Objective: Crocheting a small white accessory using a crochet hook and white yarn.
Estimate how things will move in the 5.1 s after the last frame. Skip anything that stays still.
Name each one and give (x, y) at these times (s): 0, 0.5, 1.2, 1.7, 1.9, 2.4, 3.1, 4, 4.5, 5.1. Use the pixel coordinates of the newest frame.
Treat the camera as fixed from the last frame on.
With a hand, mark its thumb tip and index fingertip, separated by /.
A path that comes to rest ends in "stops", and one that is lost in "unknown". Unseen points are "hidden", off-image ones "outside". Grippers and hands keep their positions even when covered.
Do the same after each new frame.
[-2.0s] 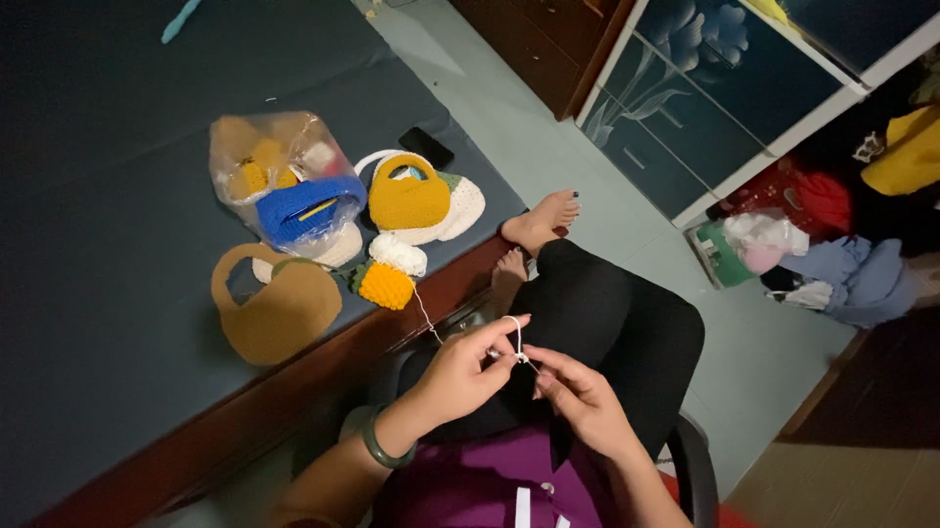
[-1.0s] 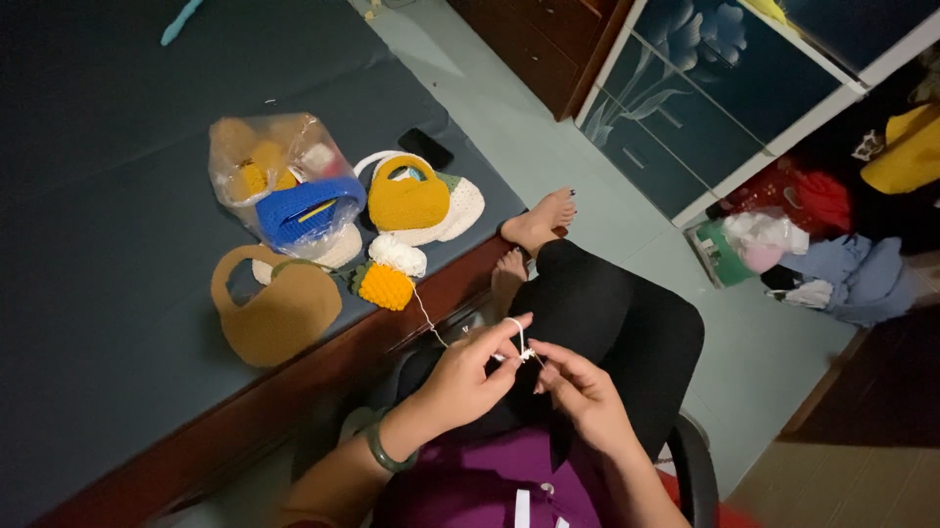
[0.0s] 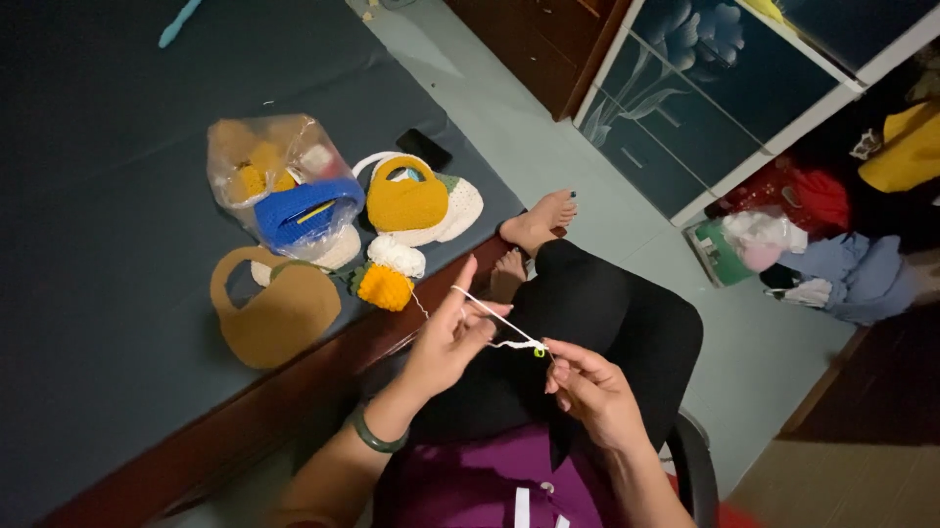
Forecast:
white crochet piece with green stitch marker: (532, 346) (530, 364) (523, 360) (522, 355) (524, 355) (515, 359) (516, 355) (523, 345) (521, 346) (516, 350)
thin metal crochet hook: (554, 361) (552, 368) (544, 370) (539, 367) (541, 368) (532, 370) (532, 368) stops
left hand: (492, 325)/(472, 261) (486, 323)/(472, 326) (502, 343)/(526, 341) (512, 351)/(524, 344) (513, 354)/(525, 347) (504, 356)/(521, 340) (508, 351)/(522, 339) (514, 348)/(524, 338) (517, 351)/(525, 329) (509, 356)/(521, 346)
right hand: (556, 371)/(545, 343) (556, 376)/(541, 353) (549, 380)/(534, 357) (545, 376)/(530, 355) (547, 375)/(531, 356) (548, 381)/(527, 360) (544, 379)/(526, 358) (537, 370)/(530, 367) (535, 368)/(528, 356) (544, 374)/(524, 350)

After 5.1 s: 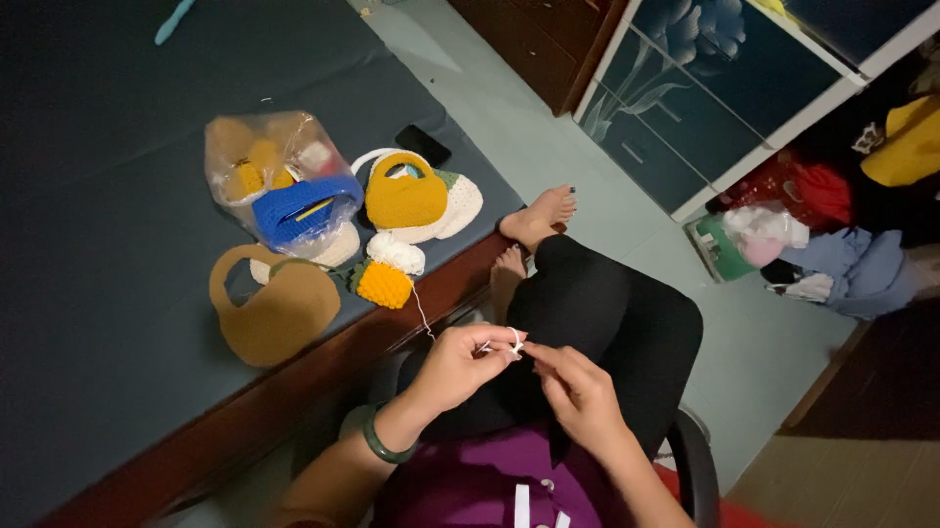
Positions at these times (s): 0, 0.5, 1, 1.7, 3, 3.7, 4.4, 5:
white crochet piece with green stitch marker: (517, 348) (515, 350) (521, 350) (518, 356) (519, 364) (522, 366) (533, 369) (530, 367)
thin metal crochet hook: (533, 359) (533, 363) (537, 360) (534, 366) (537, 371) (538, 374) (550, 377) (544, 379)
left hand: (510, 354)/(522, 344) (509, 350)/(521, 343) (518, 355)/(527, 342) (514, 355)/(527, 334) (513, 363)/(532, 334) (514, 367)/(535, 341) (527, 361)/(545, 339) (519, 360)/(540, 334)
right hand: (546, 372)/(526, 347) (543, 373)/(525, 352) (545, 370)/(529, 345) (538, 371)/(521, 352) (544, 385)/(553, 353) (544, 378)/(530, 355) (557, 385)/(542, 367) (564, 389)/(541, 370)

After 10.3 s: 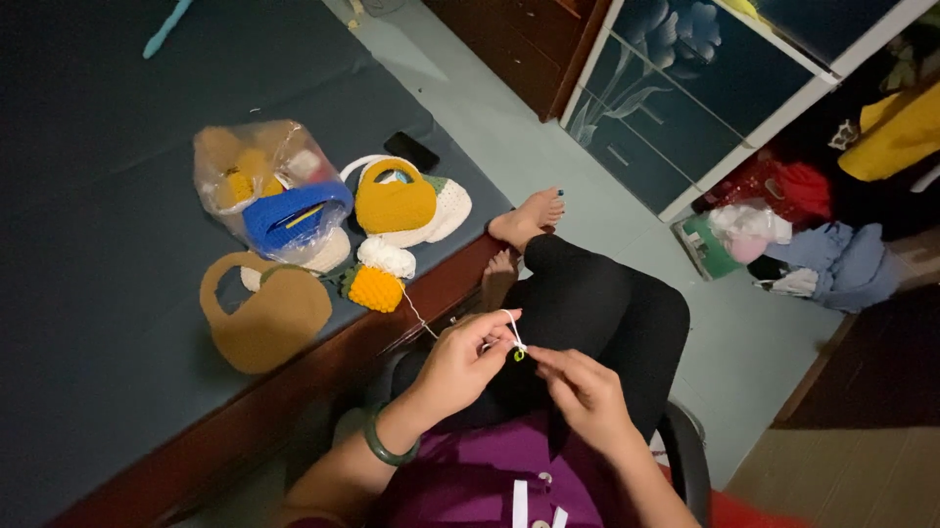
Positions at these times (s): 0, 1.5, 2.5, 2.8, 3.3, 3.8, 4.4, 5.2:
left hand: (506, 342)/(521, 313) (521, 353)/(529, 313) (510, 347)/(529, 316) (528, 361)/(537, 321) (521, 356)/(535, 320) (523, 359)/(536, 326) (516, 355)/(534, 332) (514, 355)/(529, 339)
right hand: (548, 372)/(529, 353) (544, 365)/(543, 348) (547, 380)/(550, 356) (548, 380)/(552, 355) (549, 377)/(557, 348) (549, 376)/(540, 351) (548, 378)/(535, 359) (547, 379)/(531, 361)

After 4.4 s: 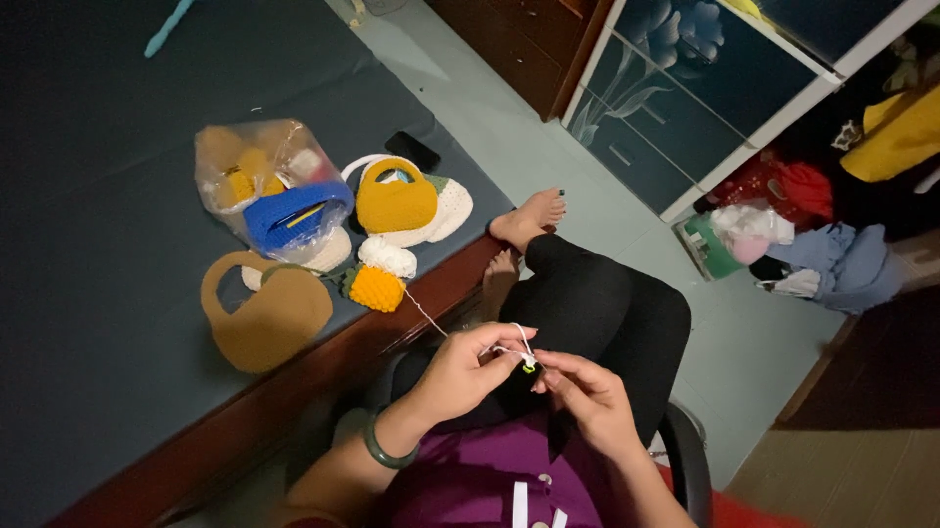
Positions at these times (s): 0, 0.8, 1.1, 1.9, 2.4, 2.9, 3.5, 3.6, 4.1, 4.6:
right hand: (549, 378)/(536, 359) (548, 379)/(531, 361) (549, 377)/(532, 361) (546, 365)/(545, 360) (546, 375)/(532, 356) (547, 371)/(533, 355) (548, 373)/(537, 349) (550, 373)/(542, 337) (541, 367)/(530, 355) (542, 366)/(542, 353)

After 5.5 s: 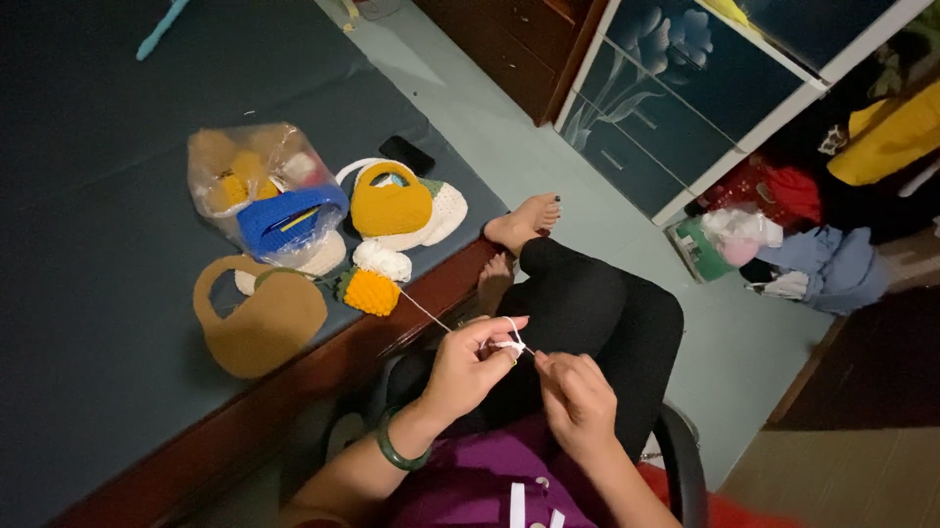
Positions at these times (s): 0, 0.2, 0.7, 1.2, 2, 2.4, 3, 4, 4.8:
left hand: (514, 350)/(527, 321) (510, 346)/(526, 320) (523, 352)/(536, 326) (518, 347)/(535, 333) (515, 347)/(530, 337) (514, 348)/(528, 341) (514, 348)/(533, 336) (511, 341)/(527, 322) (521, 353)/(530, 340)
right hand: (538, 371)/(539, 368) (538, 376)/(536, 370) (545, 365)/(532, 339) (548, 374)/(536, 353) (557, 374)/(533, 356) (553, 374)/(533, 355) (548, 372)/(531, 358) (545, 370)/(529, 349) (546, 369)/(533, 342)

